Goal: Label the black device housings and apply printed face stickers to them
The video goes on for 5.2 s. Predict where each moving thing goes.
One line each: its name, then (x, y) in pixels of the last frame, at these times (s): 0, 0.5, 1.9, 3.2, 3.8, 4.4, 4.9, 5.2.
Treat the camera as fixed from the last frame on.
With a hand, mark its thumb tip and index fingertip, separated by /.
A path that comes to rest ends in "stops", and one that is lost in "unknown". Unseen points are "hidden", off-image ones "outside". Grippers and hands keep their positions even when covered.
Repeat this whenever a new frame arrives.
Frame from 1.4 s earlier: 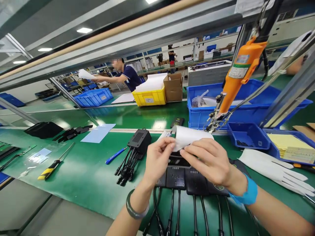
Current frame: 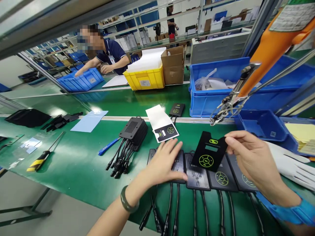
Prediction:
white sticker backing sheet: (161, 123) (161, 123) (161, 123) (161, 123) (161, 123) (161, 123) (165, 127) (191, 137)
black printed face sticker: (209, 152) (207, 157) (198, 172) (198, 173) (198, 173) (196, 166) (197, 179) (197, 179)
black printed face sticker: (166, 132) (166, 132) (166, 132) (166, 132) (166, 132) (166, 132) (169, 131) (201, 140)
left hand: (187, 173)/(182, 141) (198, 193)/(189, 155) (190, 217)/(189, 186) (194, 217)/(190, 186) (195, 215)/(191, 188) (181, 190)/(193, 189) (164, 135)/(156, 127) (184, 154)/(185, 144)
right hand: (223, 139)/(224, 138) (212, 143)/(214, 145) (199, 154)/(201, 156) (199, 155)/(200, 157) (201, 157)/(202, 155) (201, 229)/(189, 183) (195, 175)/(185, 171) (186, 152)/(174, 147)

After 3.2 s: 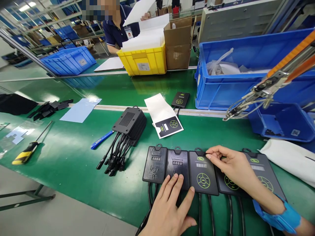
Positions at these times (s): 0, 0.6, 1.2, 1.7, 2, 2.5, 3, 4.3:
white sticker backing sheet: (163, 115) (163, 115) (163, 115) (166, 121) (206, 138) (179, 92) (167, 117) hidden
black printed face sticker: (202, 173) (202, 172) (201, 166) (205, 177) stops
black printed face sticker: (168, 126) (168, 126) (168, 126) (172, 125) (220, 143) (231, 167) (247, 201) (176, 172)
left hand: (197, 221)/(194, 188) (199, 219)/(194, 190) (185, 195)/(198, 194) (166, 130)/(156, 119) (198, 164)/(195, 144) (166, 70)/(166, 83) (181, 113)/(192, 100) (174, 229)/(166, 186)
right hand: (207, 155)/(207, 156) (209, 156)/(208, 153) outside/(195, 188) (207, 184)/(193, 179) (198, 158)/(181, 150) unknown

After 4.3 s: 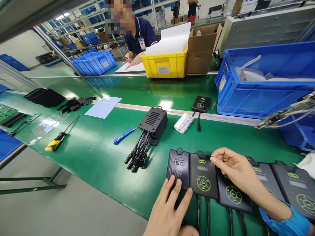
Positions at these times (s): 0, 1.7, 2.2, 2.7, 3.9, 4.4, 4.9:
black printed face sticker: (203, 176) (208, 170) stops
left hand: (201, 235)/(191, 189) (176, 200)/(189, 188) unknown
right hand: (210, 157)/(212, 160) outside/(202, 215) outside unknown

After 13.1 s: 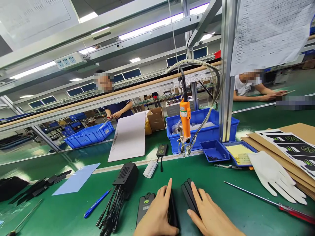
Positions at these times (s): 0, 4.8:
red-handled screwdriver: (278, 206) (255, 210)
left hand: (176, 235)/(171, 179) (194, 228)/(177, 188)
right hand: (193, 208)/(190, 184) (264, 233)/(249, 210)

